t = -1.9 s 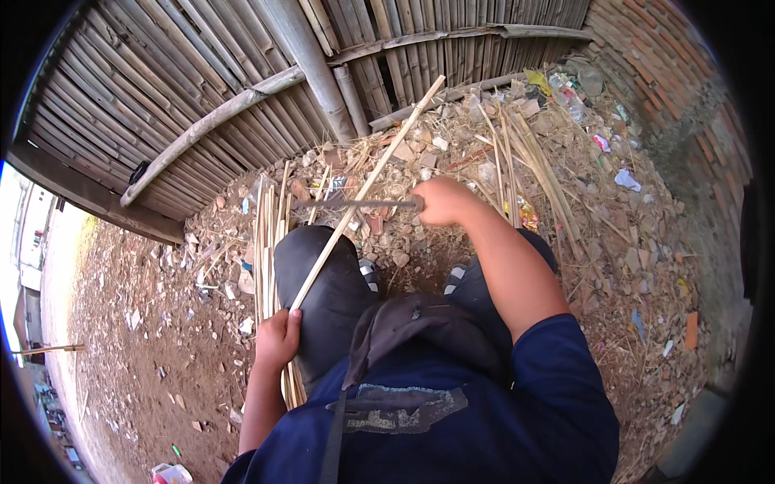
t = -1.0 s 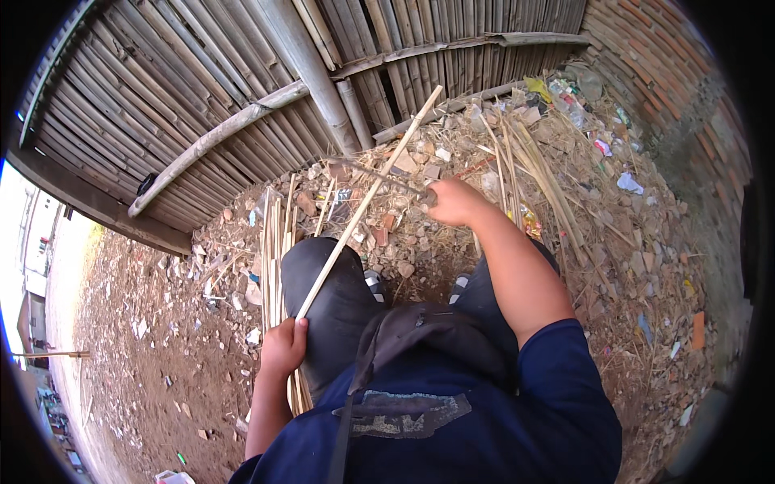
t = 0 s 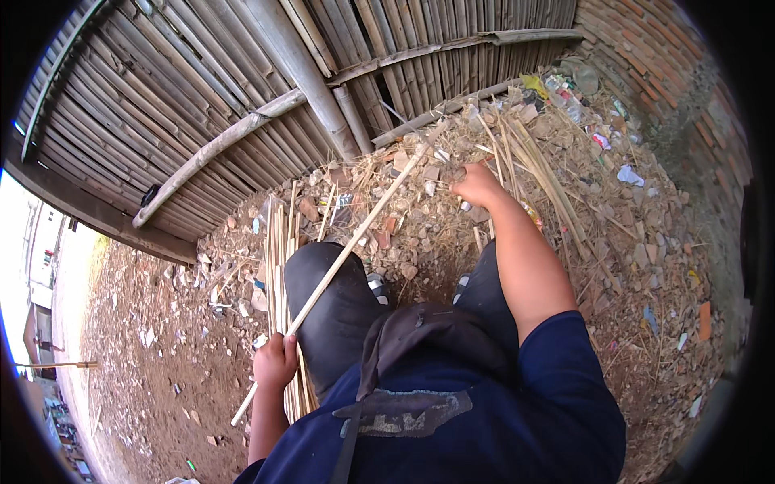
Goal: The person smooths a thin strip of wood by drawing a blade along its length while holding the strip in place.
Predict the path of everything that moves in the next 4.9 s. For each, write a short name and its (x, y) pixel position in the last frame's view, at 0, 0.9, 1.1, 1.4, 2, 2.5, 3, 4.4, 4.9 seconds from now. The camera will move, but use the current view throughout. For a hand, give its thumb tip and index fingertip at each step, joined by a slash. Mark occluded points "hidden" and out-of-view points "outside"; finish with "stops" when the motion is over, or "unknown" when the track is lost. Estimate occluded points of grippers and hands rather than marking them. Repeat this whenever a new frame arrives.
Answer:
thin bamboo strip: (331, 275) (343, 263) stops
long metal knife: (424, 140) (374, 205) (367, 223) (403, 161) (372, 209) (377, 200) (381, 197) (372, 201) (374, 200)
left hand: (292, 337)/(283, 350) (298, 335)/(290, 351) (297, 335)/(293, 349) stops
right hand: (450, 190)/(453, 179) (433, 219)/(429, 208) (419, 235)/(413, 220) (436, 200)/(439, 185) (422, 230)/(419, 215) stops

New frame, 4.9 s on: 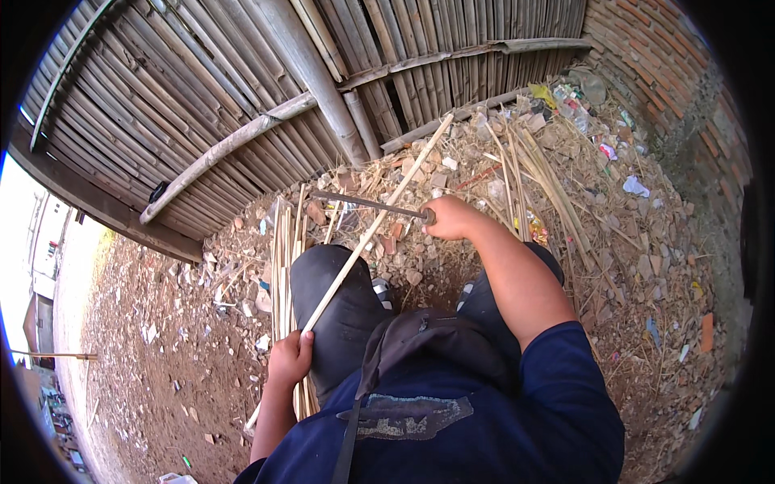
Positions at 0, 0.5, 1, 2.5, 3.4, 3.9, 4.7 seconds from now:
long metal knife: (381, 206) (381, 205) (382, 205) (377, 202) (374, 201) (410, 166) (375, 228)
right hand: (426, 231)/(426, 219) (426, 232)/(428, 222) (425, 232)/(427, 221) (422, 233)/(427, 223) (423, 228)/(421, 213) (444, 200)/(446, 190) (430, 231)/(434, 222)

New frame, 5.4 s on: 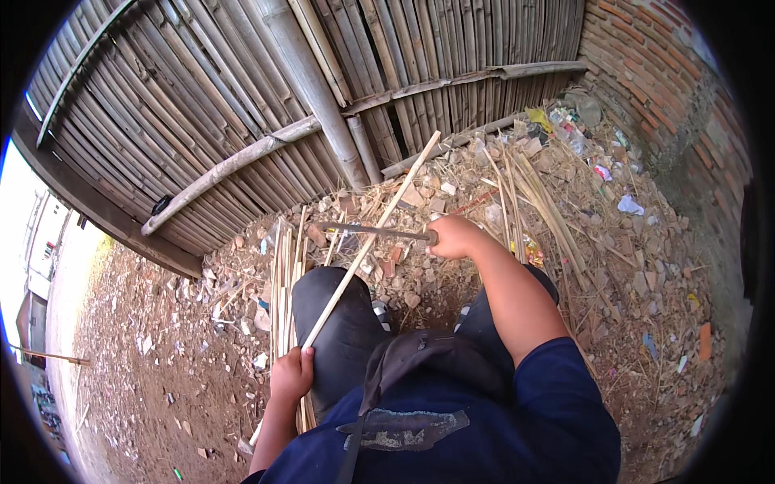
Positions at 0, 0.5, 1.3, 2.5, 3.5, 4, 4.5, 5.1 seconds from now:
long metal knife: (386, 232) (384, 243) (386, 221) (383, 227) (379, 225) (380, 226) (382, 223) (377, 245)

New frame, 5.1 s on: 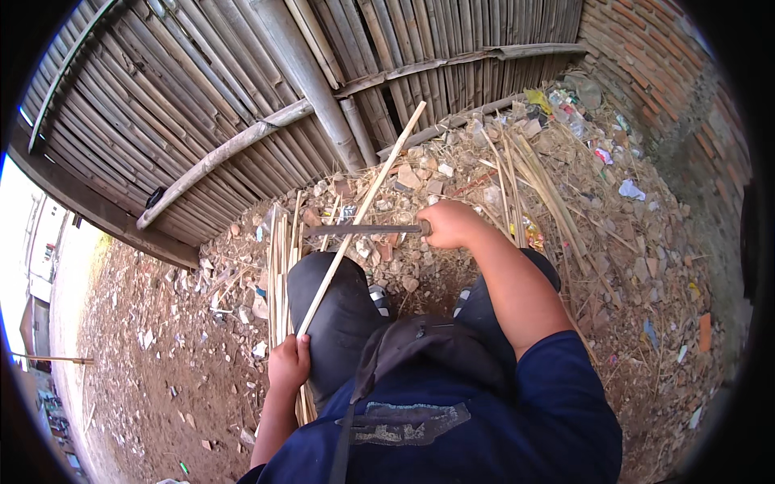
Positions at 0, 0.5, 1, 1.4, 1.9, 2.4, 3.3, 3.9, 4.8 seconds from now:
long metal knife: (374, 229) (374, 228) (383, 207) (396, 191) (385, 207) (385, 200) stops
right hand: (431, 237)/(432, 228) (433, 237)/(428, 225) (435, 229)/(431, 215) (439, 223)/(438, 206) (434, 227)/(431, 212) stops

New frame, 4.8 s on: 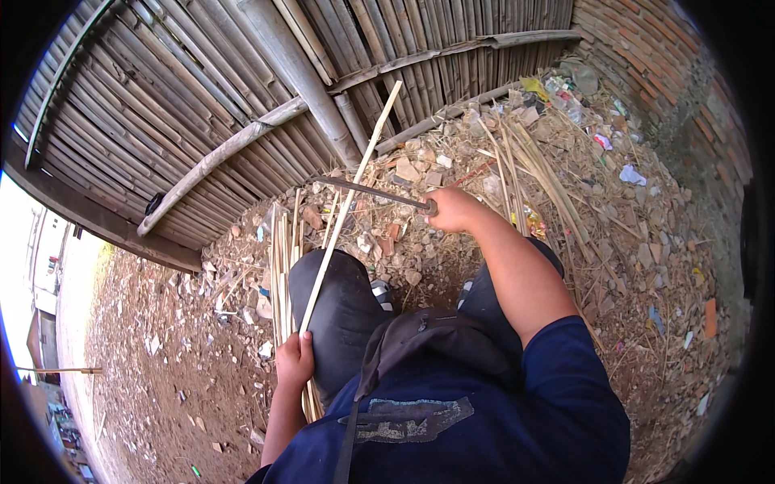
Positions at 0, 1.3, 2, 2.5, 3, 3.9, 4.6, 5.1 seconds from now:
long metal knife: (383, 195) (399, 178) (385, 190) (383, 191) (391, 188) stops
right hand: (428, 222)/(427, 210) (447, 207)/(442, 199) (436, 217)/(432, 204) (435, 220)/(434, 204) (438, 219)/(436, 203) (434, 222)/(435, 205) (430, 225)/(432, 208) (429, 227)/(430, 211)

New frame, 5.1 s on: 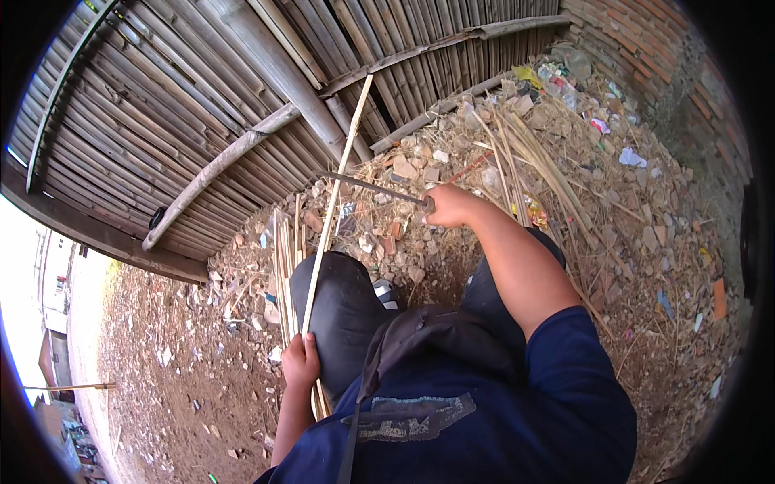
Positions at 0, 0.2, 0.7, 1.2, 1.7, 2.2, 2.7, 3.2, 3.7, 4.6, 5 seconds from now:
thin bamboo strip: (323, 242) (322, 244) (321, 243) (326, 250) (326, 251) (331, 254) (334, 254) (333, 256) (329, 254) (327, 252) (322, 249)
long metal knife: (386, 191) (383, 190) (382, 190) (378, 204) (371, 220) (375, 217) (372, 221) (374, 219) (378, 212) (397, 183) (384, 195)

